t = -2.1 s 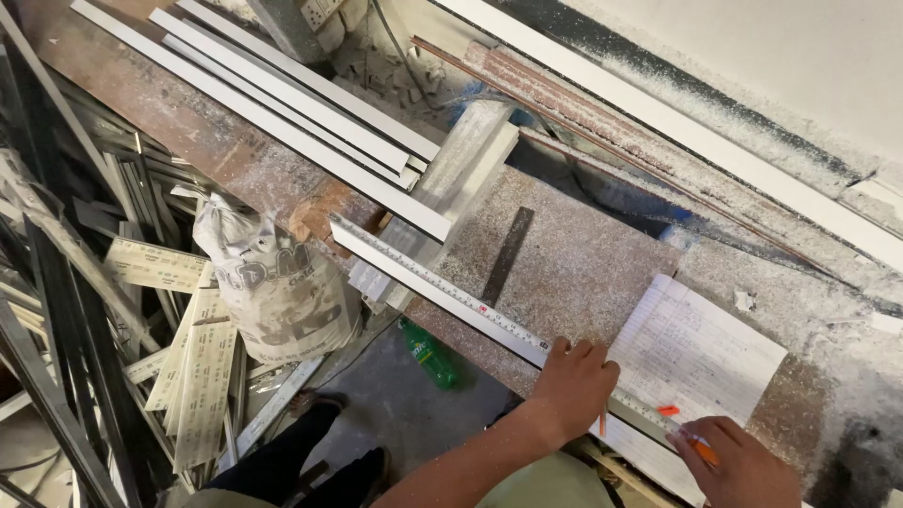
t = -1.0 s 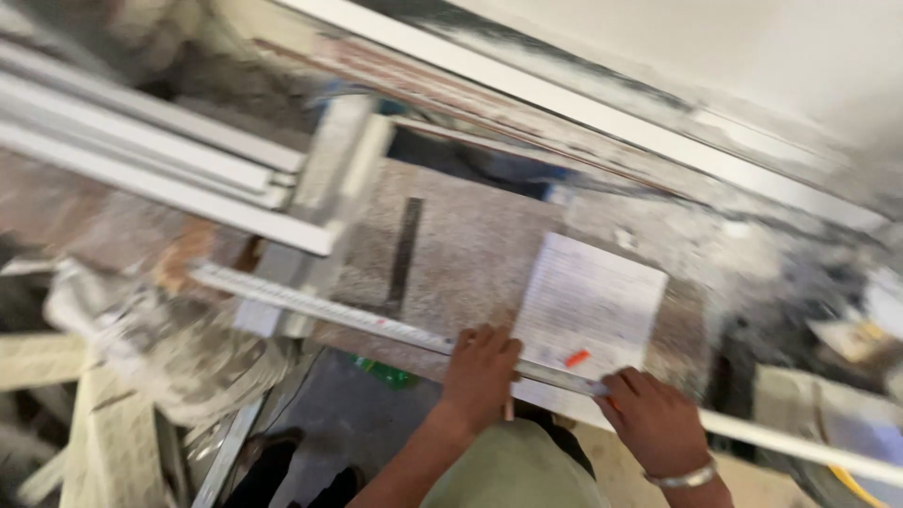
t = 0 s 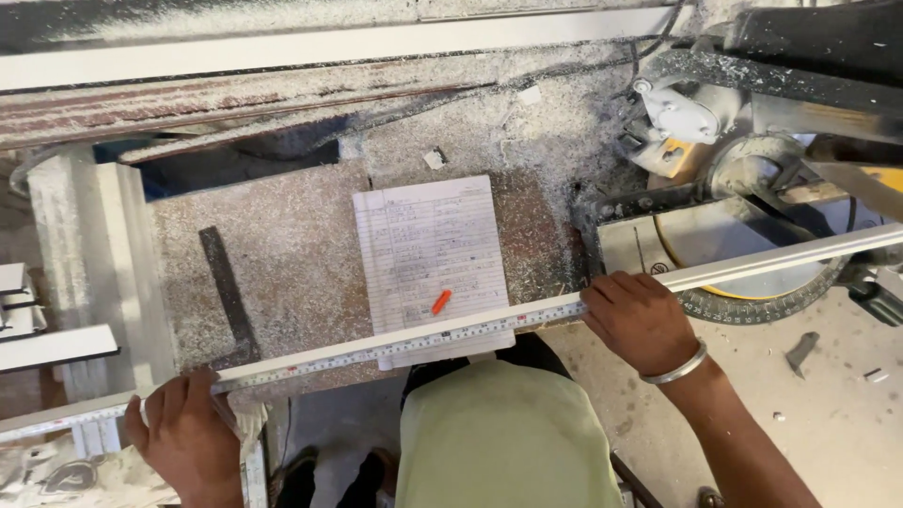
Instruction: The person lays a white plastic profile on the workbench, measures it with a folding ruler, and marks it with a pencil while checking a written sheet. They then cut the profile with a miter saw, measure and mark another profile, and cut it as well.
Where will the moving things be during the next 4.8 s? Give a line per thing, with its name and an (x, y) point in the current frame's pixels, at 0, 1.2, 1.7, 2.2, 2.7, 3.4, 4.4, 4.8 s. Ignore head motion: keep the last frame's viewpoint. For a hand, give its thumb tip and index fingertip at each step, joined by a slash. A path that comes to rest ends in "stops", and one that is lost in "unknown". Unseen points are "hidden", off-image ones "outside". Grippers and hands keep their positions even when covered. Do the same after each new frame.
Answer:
white plastic profile: (459, 326) (501, 313) (547, 299) (493, 317) (519, 310) (521, 303) (527, 299) (529, 296)
orange and white tape measure: (567, 310) (598, 304) (609, 299) (593, 307) (589, 304) (585, 301) stops
orange pen: (226, 412) (316, 382) (492, 337) (387, 383) (379, 378) (475, 425) (509, 382) (512, 377)
left hand: (206, 389)/(209, 384) (302, 354)/(309, 357) (492, 318)/(493, 307) (375, 353)/(380, 341) (370, 350)/(375, 344) (491, 364)/(493, 356) (524, 331)/(517, 330) (525, 328)/(519, 331)
right hand: (585, 313)/(590, 299) (617, 302)/(627, 297) (630, 298)/(636, 292) (613, 313)/(617, 299) (597, 314)/(606, 292) (599, 300)/(614, 295) (598, 298)/(610, 291) (598, 294)/(611, 288)

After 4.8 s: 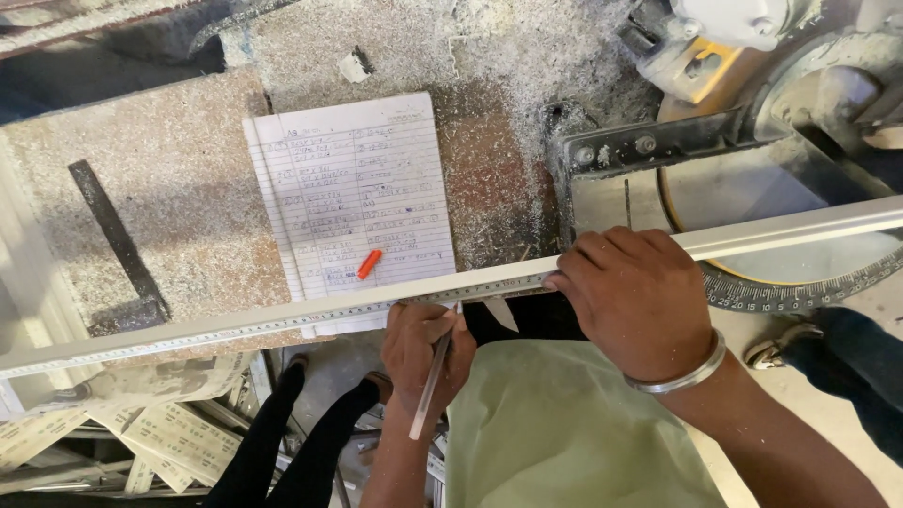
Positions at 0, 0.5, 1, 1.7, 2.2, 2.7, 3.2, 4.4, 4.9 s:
white plastic profile: (459, 281) (463, 277) (465, 275) (469, 273) (466, 273) (420, 279) (420, 279) (483, 268) (617, 235)
orange and white tape measure: (533, 282) (536, 279) (538, 277) (538, 275) (538, 274) (537, 335) (475, 379) (425, 274) (425, 274)
orange pen: (430, 381) (435, 376) (438, 373) (433, 370) (408, 375) (284, 360) (334, 459) (314, 371) (397, 293)
left hand: (459, 315)/(448, 321) (462, 309)/(450, 319) (461, 306)/(449, 318) (459, 306)/(448, 313) (457, 310)/(445, 310) (197, 397)/(242, 344) (364, 431)/(377, 384) (375, 322)/(368, 286) (463, 278)/(463, 268)
right hand: (554, 283)/(572, 275) (555, 280)/(573, 271) (556, 279)/(577, 271) (555, 278)/(575, 267) (557, 275)/(580, 267) (554, 334)/(574, 322) (482, 362)/(465, 319) (475, 288)/(507, 237) (482, 284)/(505, 245)

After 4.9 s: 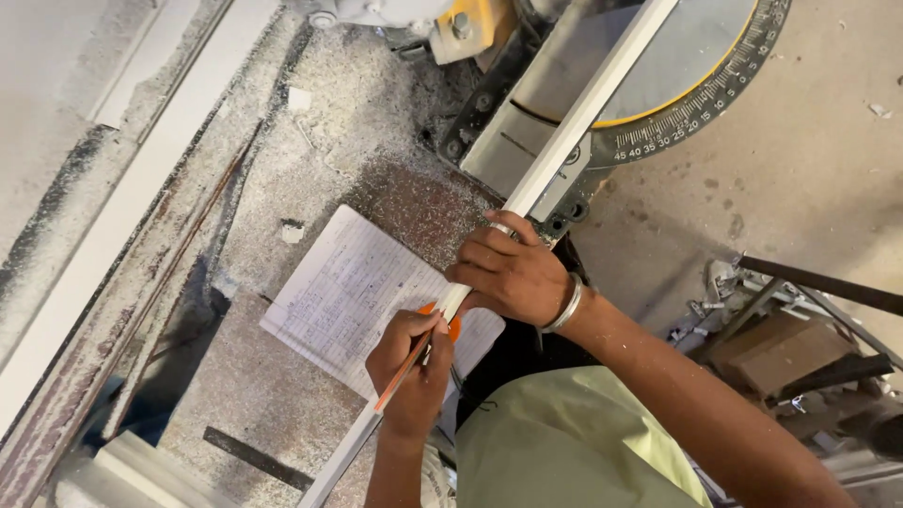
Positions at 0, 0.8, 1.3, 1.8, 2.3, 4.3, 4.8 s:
white plastic profile: (519, 202) (526, 200) (527, 201) (525, 202) (527, 205) outside outside
left hand: (442, 321)/(434, 316) (445, 315)/(440, 311) (444, 317)/(438, 314) (445, 320)/(440, 316) (444, 319)/(440, 315) (465, 149)/(427, 136) outside
right hand: (467, 310)/(453, 276) (471, 310)/(455, 275) (470, 308)/(455, 274) (469, 309)/(454, 276) (469, 313)/(455, 278) outside outside

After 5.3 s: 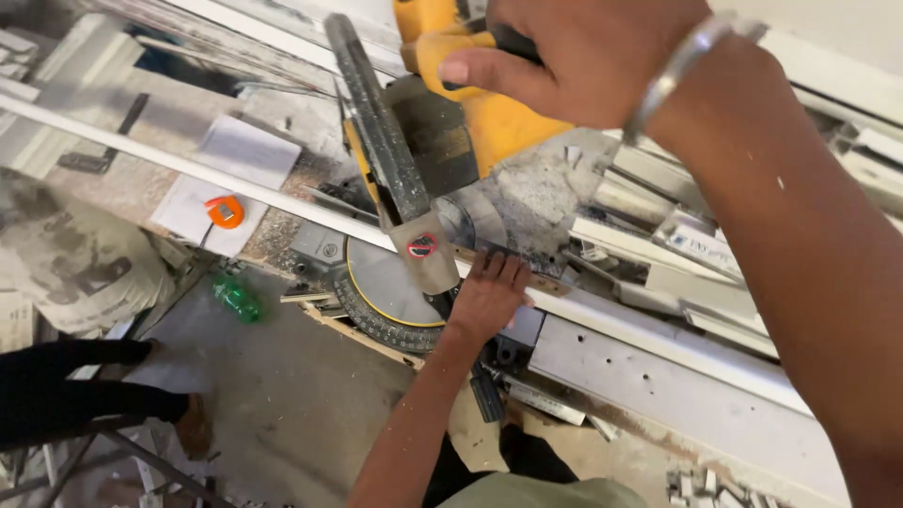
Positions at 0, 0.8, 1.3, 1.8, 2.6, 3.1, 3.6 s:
white plastic profile: (459, 268) (418, 237) (392, 272) (392, 268) (411, 327) (138, 228) (127, 237)
yellow and black miter saw: (423, 162) (420, 204) (428, 224) (432, 234) (370, 261) (375, 250) (382, 255)
left hand: (523, 290)/(519, 261) (524, 305)/(509, 271) (477, 317)/(471, 288) (416, 291)/(413, 269) (474, 338)/(476, 316) (494, 324)/(477, 277) (486, 322)/(457, 274)
right hand: (465, 78)/(512, 38) (508, 270)/(542, 211) (507, 280)/(524, 225) (512, 271)/(517, 221) (391, 355)/(435, 271) (428, 397)/(471, 315) (423, 414)/(464, 341)

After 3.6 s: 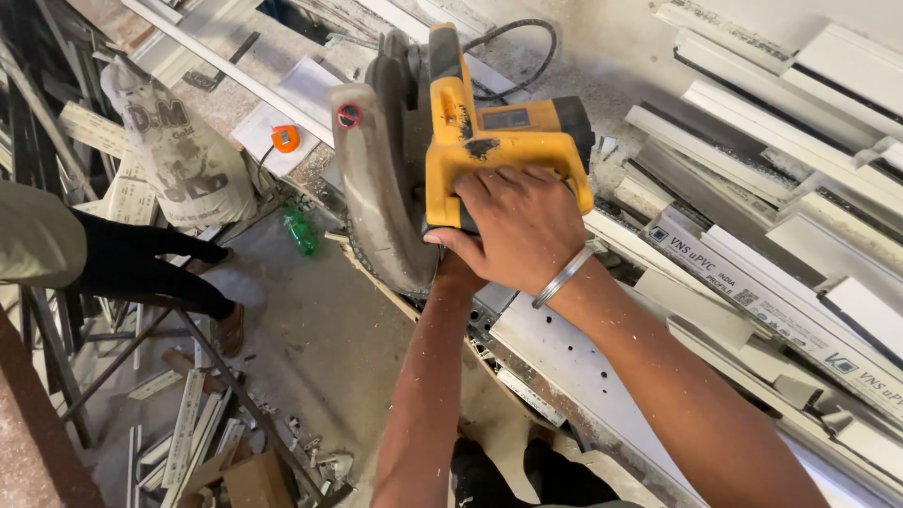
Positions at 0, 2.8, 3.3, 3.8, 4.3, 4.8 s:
white plastic profile: (268, 96) outside outside outside outside outside
white plastic profile: hidden hidden hidden (541, 264) (514, 254) (476, 237)
orange pen: hidden (157, 6) (161, 0) (215, 36) (288, 84) (398, 157)
yellow and black miter saw: (437, 155) hidden hidden (417, 94) stops
left hand: (512, 241)/(496, 193) outside/(157, 11) outside (296, 83)/(305, 83) (464, 194)/(470, 177) (401, 162)/(398, 161)

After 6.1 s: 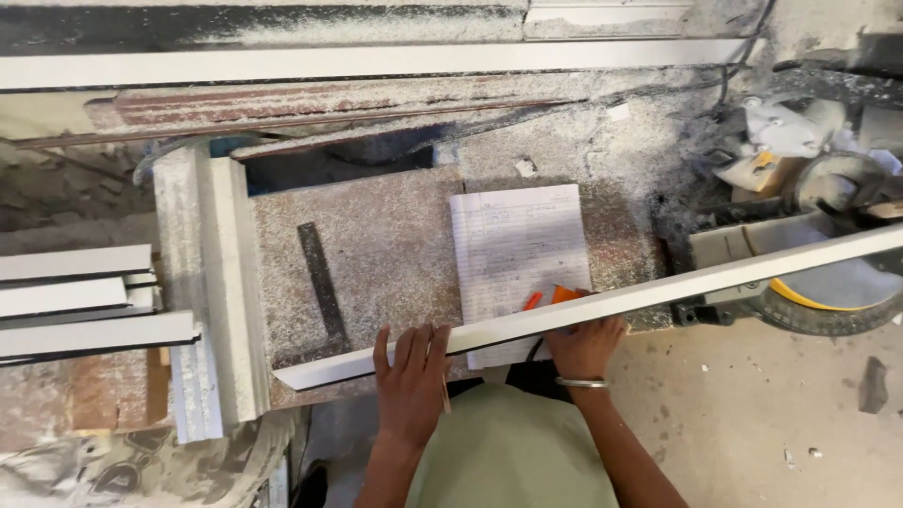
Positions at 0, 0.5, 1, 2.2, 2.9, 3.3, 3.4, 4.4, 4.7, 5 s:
white plastic profile: (586, 308) (548, 329) stops
orange and white tape measure: (567, 296) (595, 398) (555, 436) (556, 415) (541, 403) (530, 423) (532, 419) (547, 428) (555, 434) (582, 383)
orange pen: (444, 395) (383, 427) (514, 435) (499, 431) (487, 417) (477, 418) (473, 421) (469, 414) (481, 422) (375, 406)
left hand: (449, 361)/(442, 327) (393, 385)/(367, 353) (543, 412)/(541, 399) (554, 445)/(526, 399) (528, 412)/(511, 381) (520, 409)/(512, 386) (522, 410)/(511, 386) (511, 400)/(506, 390) (530, 421)/(519, 400) (430, 389)/(421, 380)
right hand: (548, 320)/(588, 294) (571, 418)/(600, 365) (556, 427)/(549, 355) (600, 362)/(550, 355) (542, 420)/(524, 375) (520, 455)/(518, 377) (514, 474)/(520, 377) (527, 439)/(525, 389) (526, 461)/(536, 396) (571, 384)/(565, 364)

